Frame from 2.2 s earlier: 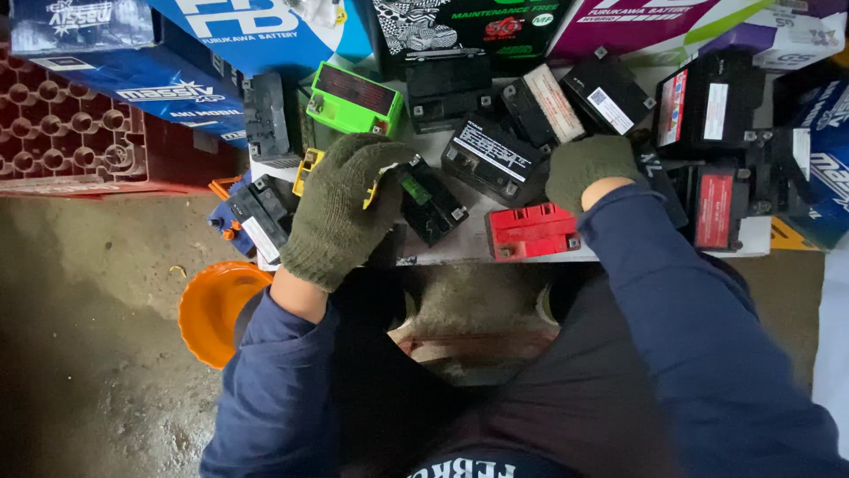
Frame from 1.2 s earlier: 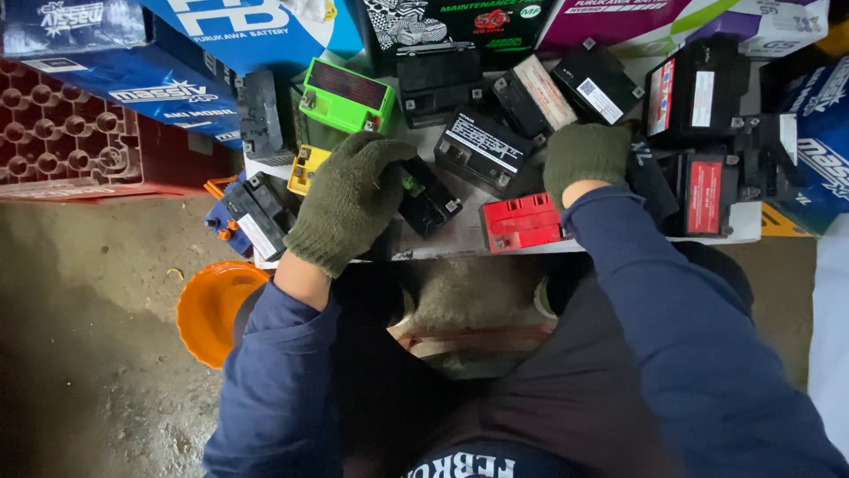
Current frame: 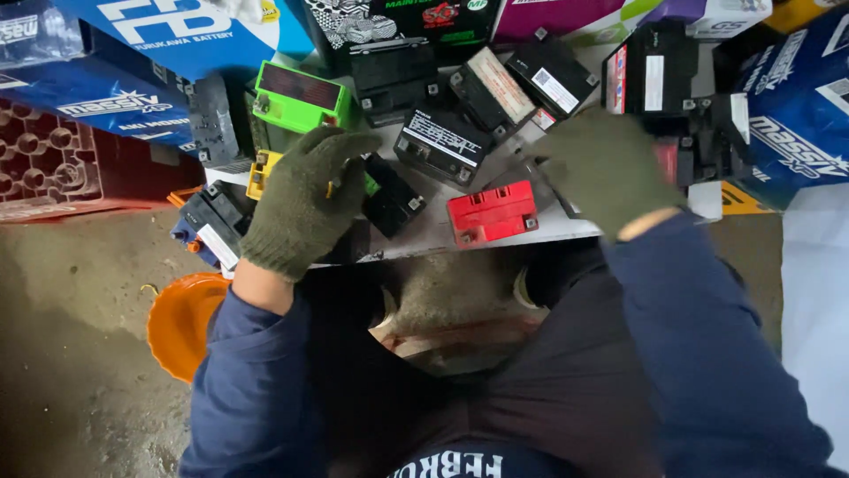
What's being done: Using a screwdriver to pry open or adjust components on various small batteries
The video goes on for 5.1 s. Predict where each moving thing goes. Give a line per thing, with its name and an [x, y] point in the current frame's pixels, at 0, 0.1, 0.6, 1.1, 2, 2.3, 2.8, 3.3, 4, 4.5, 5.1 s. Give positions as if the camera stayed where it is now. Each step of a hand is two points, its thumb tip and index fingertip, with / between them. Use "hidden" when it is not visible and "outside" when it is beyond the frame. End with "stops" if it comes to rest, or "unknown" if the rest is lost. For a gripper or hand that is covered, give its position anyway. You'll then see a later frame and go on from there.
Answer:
screwdriver with black and orange handle: hidden hidden hidden hidden hidden hidden [581, 122] [600, 139] [458, 194] [478, 189] [486, 153]
left hand: [365, 167]/[380, 138] [366, 164]/[388, 139] [341, 144]/[361, 123] [360, 163]/[367, 137] [469, 196]/[475, 175] [479, 188]/[494, 164] [469, 180]/[477, 168] [456, 181]/[465, 158] [423, 183]/[428, 168] [371, 169]/[380, 165] [359, 218]/[358, 211]
right hand: [564, 141]/[550, 122] [540, 129]/[528, 112] [515, 124]/[507, 116] [579, 134]/[570, 136] [532, 188]/[512, 163] [516, 181]/[508, 163] [629, 102]/[608, 106] [603, 138]/[584, 158] [475, 202]/[450, 180] [486, 201]/[468, 176] [531, 133]/[535, 97]

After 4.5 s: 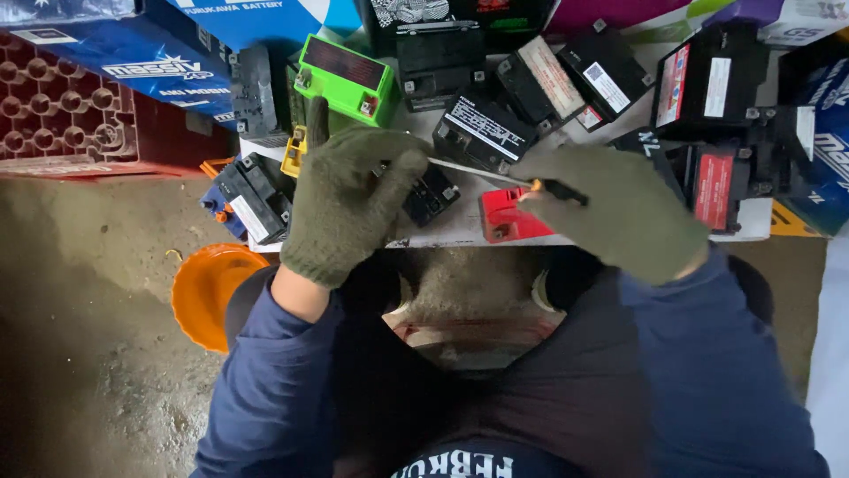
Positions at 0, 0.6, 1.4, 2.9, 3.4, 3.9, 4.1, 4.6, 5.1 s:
screwdriver with black and orange handle: [523, 183] [540, 146] [498, 183] [496, 199] [497, 185] [503, 175] [518, 162] [511, 163] [518, 154]
left hand: [418, 153]/[425, 149] [400, 202]/[399, 195] [446, 269]/[430, 225] [452, 270]/[431, 220] [454, 272]/[437, 214] [451, 262]/[438, 206] [449, 264]/[438, 209] stops
right hand: [528, 196]/[510, 169] [589, 129]/[598, 91] [510, 178]/[547, 140] [499, 199]/[509, 179] [499, 182]/[536, 147] [529, 163]/[542, 129] [550, 147]/[570, 106] [542, 149]/[552, 101] [548, 128]/[559, 86]

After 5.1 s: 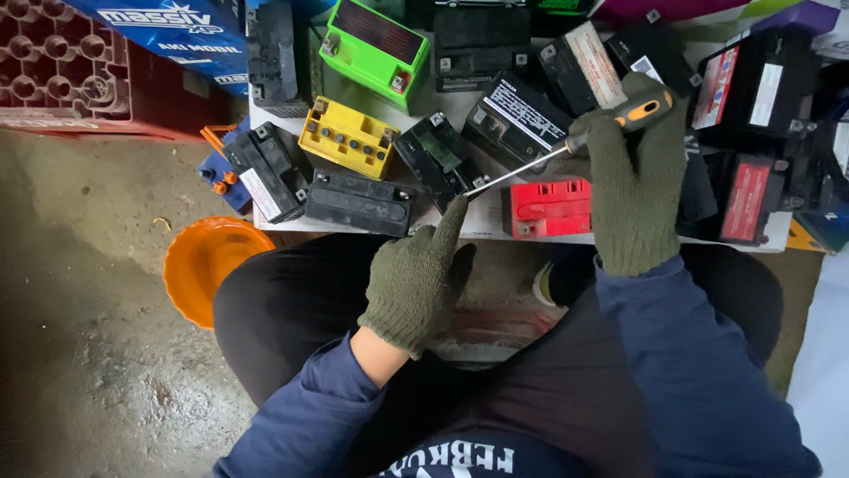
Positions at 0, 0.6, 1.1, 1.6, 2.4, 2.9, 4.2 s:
screwdriver with black and orange handle: [566, 149] [569, 146] [569, 144] [572, 142] [603, 141] [610, 121] [665, 131]
left hand: [468, 252]/[461, 202] [461, 247]/[457, 198] [466, 247]/[460, 198] [469, 240]/[462, 195] [486, 216]/[483, 187] [484, 185]/[484, 167] [489, 236]/[492, 182]
right hand: [604, 123]/[622, 79] [611, 119]/[630, 83] [605, 117]/[619, 87] [612, 117]/[623, 85] [664, 93]/[655, 80] [658, 91]/[669, 65] [656, 131]/[651, 113]

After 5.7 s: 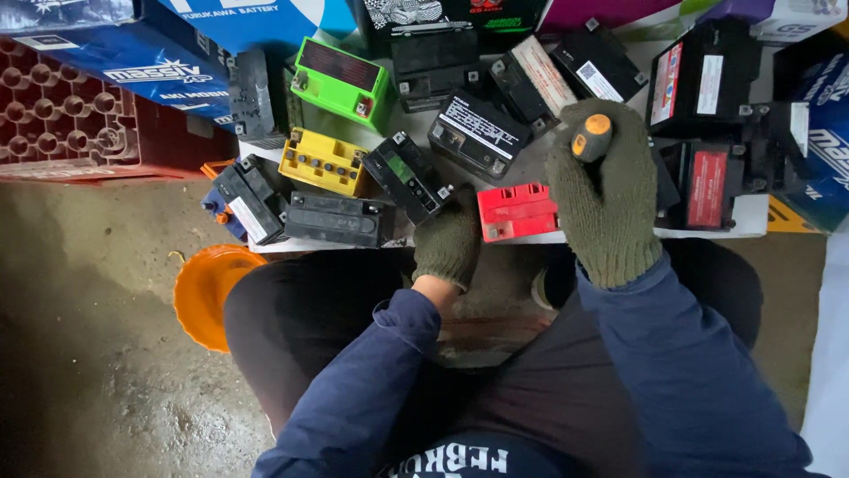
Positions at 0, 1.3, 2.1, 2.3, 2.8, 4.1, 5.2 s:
screwdriver with black and orange handle: [589, 139] [544, 204] [513, 196] [515, 186] [516, 186] [515, 147] [631, 89]
left hand: [460, 218]/[463, 204] [475, 193]/[485, 190] [478, 182]/[487, 182] [479, 183]/[488, 175] [474, 185]/[486, 166] [467, 189]/[474, 167] [398, 196]/[393, 149]
right hand: [569, 143]/[575, 118] [501, 212]/[503, 180] [499, 194]/[499, 170] [492, 190]/[492, 163] [499, 182]/[491, 156] [496, 147]/[489, 114] [604, 107]/[617, 81]

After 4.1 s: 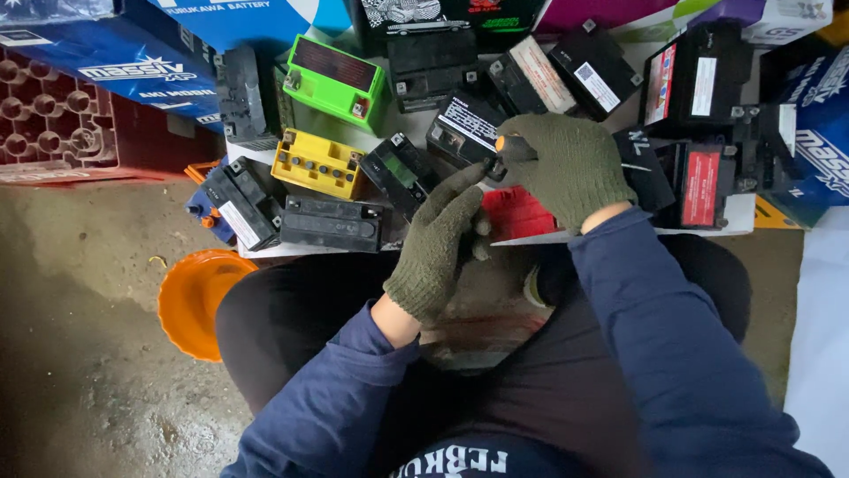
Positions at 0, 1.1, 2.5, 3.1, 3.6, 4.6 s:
screwdriver with black and orange handle: [523, 150] [648, 94] [503, 185] [480, 176] [499, 165] [510, 168]
left hand: [475, 194]/[480, 170] [418, 205]/[411, 155] [386, 147]/[385, 148] [392, 162]/[398, 138] [416, 186]/[411, 133] [415, 191]/[414, 129]
right hand: [504, 151]/[497, 116] [619, 112]/[634, 85] [552, 184]/[564, 147] [521, 176]/[540, 116] [548, 152]/[564, 102] [559, 156]/[590, 97]

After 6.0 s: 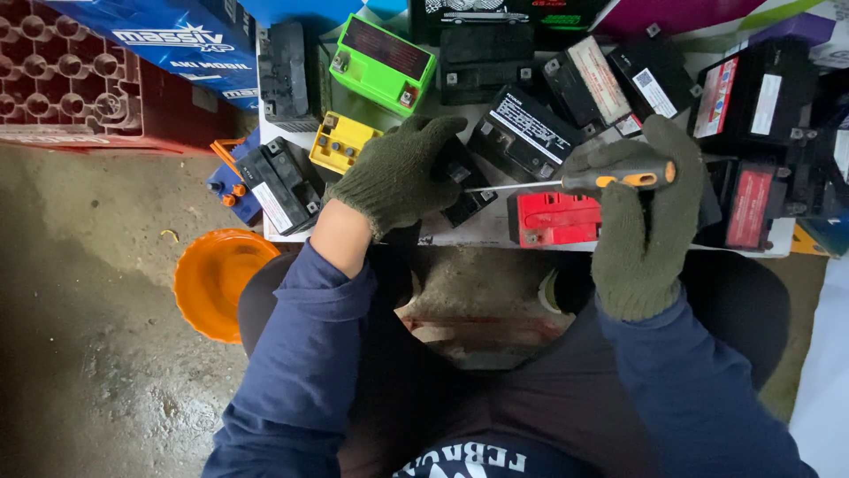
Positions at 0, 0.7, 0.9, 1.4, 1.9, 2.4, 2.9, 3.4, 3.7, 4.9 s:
screwdriver with black and orange handle: [564, 183] [571, 171] [571, 174] [569, 173] [570, 168] [570, 163] [586, 158] [594, 156] [594, 154] [633, 185]
left hand: [452, 191]/[462, 124] [456, 188]/[461, 123] [453, 188]/[462, 124] [455, 191]/[461, 126] [456, 185]/[462, 123] [458, 187]/[462, 121] [466, 184]/[459, 127] [468, 172]/[478, 135] [469, 174]/[490, 161] [490, 137]/[499, 129]
right hand: [619, 186]/[658, 127] [631, 162]/[661, 111] [629, 163]/[658, 116] [630, 164]/[657, 116] [631, 157]/[658, 115] [631, 144]/[662, 112] [656, 139]/[668, 108] [643, 149]/[654, 119] [668, 145]/[664, 113] [655, 155]/[654, 145]

